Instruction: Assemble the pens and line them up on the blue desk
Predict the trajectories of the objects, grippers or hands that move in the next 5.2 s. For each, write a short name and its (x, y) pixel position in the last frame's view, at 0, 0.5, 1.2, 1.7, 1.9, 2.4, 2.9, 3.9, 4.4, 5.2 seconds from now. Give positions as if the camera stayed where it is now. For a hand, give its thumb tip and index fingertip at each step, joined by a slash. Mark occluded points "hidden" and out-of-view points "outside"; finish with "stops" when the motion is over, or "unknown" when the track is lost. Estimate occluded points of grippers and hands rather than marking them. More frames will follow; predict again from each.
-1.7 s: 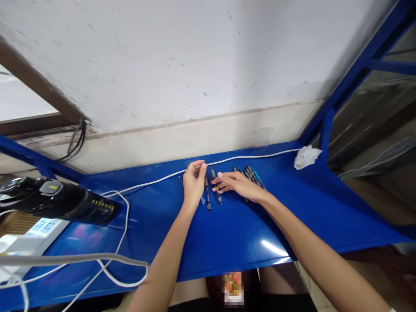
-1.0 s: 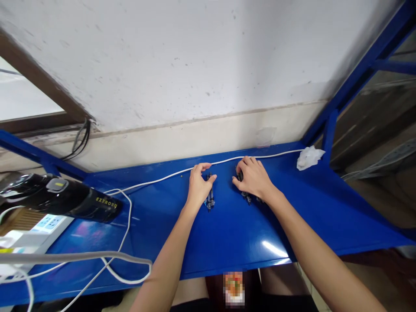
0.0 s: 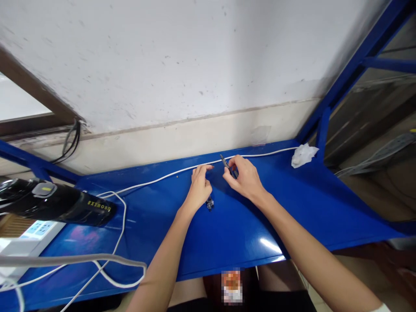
black gel pen: (228, 169) (224, 168) (217, 170) (217, 172) (216, 171) (216, 170) (214, 170) (206, 165) (203, 164) (214, 169)
left hand: (205, 183)/(216, 169) (213, 170)/(216, 166) (215, 168)/(216, 166) (216, 169)/(216, 169) (216, 170)/(218, 166) (216, 169)/(215, 164) (216, 167)/(212, 172) (201, 160)/(202, 164) (193, 159)/(196, 163) (213, 165)/(214, 167)
right hand: (227, 170)/(229, 169) (224, 170)/(222, 166) (218, 175)/(216, 181) (218, 177)/(219, 181) (219, 176)/(217, 179) (219, 175)/(219, 177) (218, 176)/(218, 176) (221, 171)/(218, 172) (221, 170)/(220, 171) (218, 175)/(223, 173)

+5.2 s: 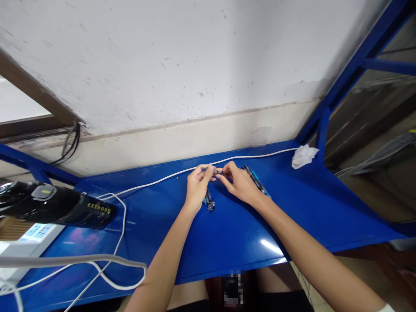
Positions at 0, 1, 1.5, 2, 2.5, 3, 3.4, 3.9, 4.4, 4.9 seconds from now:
black gel pen: (214, 171) (215, 170) (214, 169) (214, 169) (212, 168) (211, 168) (211, 168) (222, 166) (241, 160) (244, 159)
left hand: (213, 167)/(214, 168) (217, 171)/(215, 168) (215, 170)/(213, 164) (214, 169)/(212, 165) (212, 168)/(210, 164) (208, 167)/(207, 162) (208, 167)/(207, 162) (204, 165)/(208, 161) (190, 162)/(191, 161) (206, 174)/(215, 169)
right hand: (219, 177)/(223, 174) (220, 176)/(219, 174) (221, 174)/(219, 175) (220, 173)/(221, 174) (220, 173)/(220, 173) (221, 173)/(219, 176) (219, 173)/(218, 180) (233, 157)/(234, 163) (251, 137)/(250, 155) (258, 143)/(255, 156)

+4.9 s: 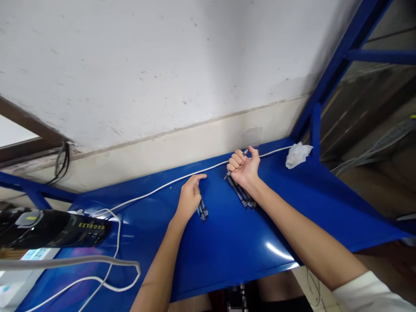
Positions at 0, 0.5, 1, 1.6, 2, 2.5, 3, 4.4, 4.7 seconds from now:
black gel pen: (203, 207) (203, 207) (203, 207) (199, 203) (198, 202) stops
black gel pen: (236, 164) (230, 167) (214, 158) (202, 201) stops
black gel pen: hidden hidden hidden hidden hidden (233, 187) hidden (227, 200) (223, 201)
left hand: (198, 182)/(208, 176) (205, 186)/(213, 180) (199, 182)/(207, 176) (180, 173)/(183, 171) (181, 173)/(184, 171) (183, 174)/(186, 171) (189, 174)/(192, 172) unknown
right hand: (247, 146)/(247, 160) (239, 147)/(242, 160) (224, 152)/(213, 156) (199, 228)/(197, 199) (195, 229)/(195, 202) (195, 223)/(195, 205) (213, 181)/(216, 181) (214, 184)/(213, 180) (214, 191)/(222, 188)

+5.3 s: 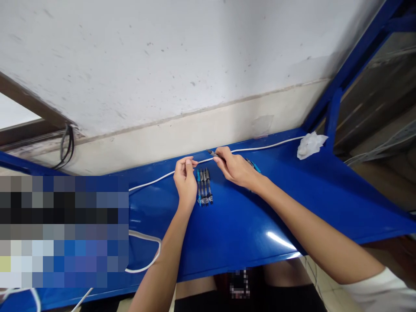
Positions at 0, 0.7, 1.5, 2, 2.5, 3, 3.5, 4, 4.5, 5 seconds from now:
black gel pen: (220, 159) (212, 164) (201, 162) (199, 161) (202, 162) (202, 163) (203, 160) (202, 161) (195, 159) (202, 160)
left hand: (189, 160)/(193, 159) (205, 164)/(207, 156) (194, 160)/(196, 160) (193, 159)/(194, 160) (197, 160)/(197, 163) (198, 160)/(197, 166) (205, 163)/(203, 159) (202, 162)/(199, 164) (191, 158)/(191, 160) (201, 160)/(200, 160)
right hand: (215, 160)/(214, 155) (210, 169)/(207, 164) (209, 168)/(213, 170) (209, 167)/(212, 167) (211, 167)/(212, 164) (212, 166)/(213, 169) (211, 166)/(212, 166) (212, 163)/(213, 164) (214, 161)/(214, 160) (212, 163)/(213, 160)

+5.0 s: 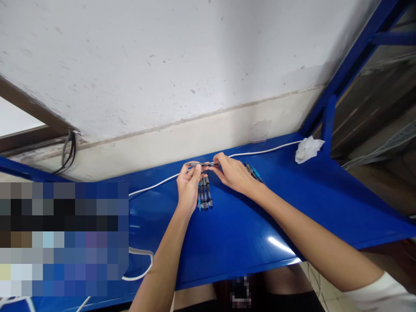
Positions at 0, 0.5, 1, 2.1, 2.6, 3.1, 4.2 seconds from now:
black gel pen: (202, 165) (202, 164) (203, 163) (203, 168) (204, 168) (205, 169) (211, 174)
left hand: (201, 165)/(200, 164) (201, 166)/(200, 163) (202, 166)/(202, 163) (205, 169)/(207, 168) (206, 169)/(208, 171) (204, 169)/(211, 174) (208, 171)/(216, 177)

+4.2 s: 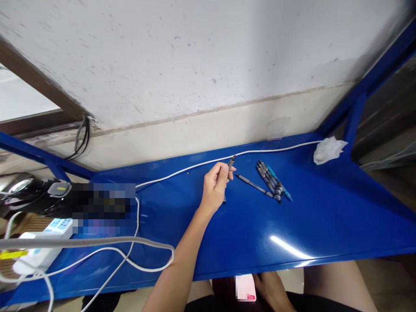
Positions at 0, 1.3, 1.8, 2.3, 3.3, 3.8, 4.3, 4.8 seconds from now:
black gel pen: (229, 169) (228, 173) (213, 161) (221, 163) (261, 160) (264, 160) (260, 160) (227, 162)
left hand: (228, 166)/(234, 173) (224, 160)/(229, 167) (215, 158)/(221, 159) (221, 160)/(227, 164) (207, 157)/(213, 164) (207, 157)/(215, 165) (248, 178)/(245, 169) (212, 157)/(212, 160)
right hand: (253, 268)/(251, 267) (268, 301)/(270, 308) (219, 170)/(221, 169) (228, 164)/(227, 175) (272, 136)/(271, 155) (277, 137)/(276, 153) (278, 137)/(271, 158) (239, 162)/(230, 159)

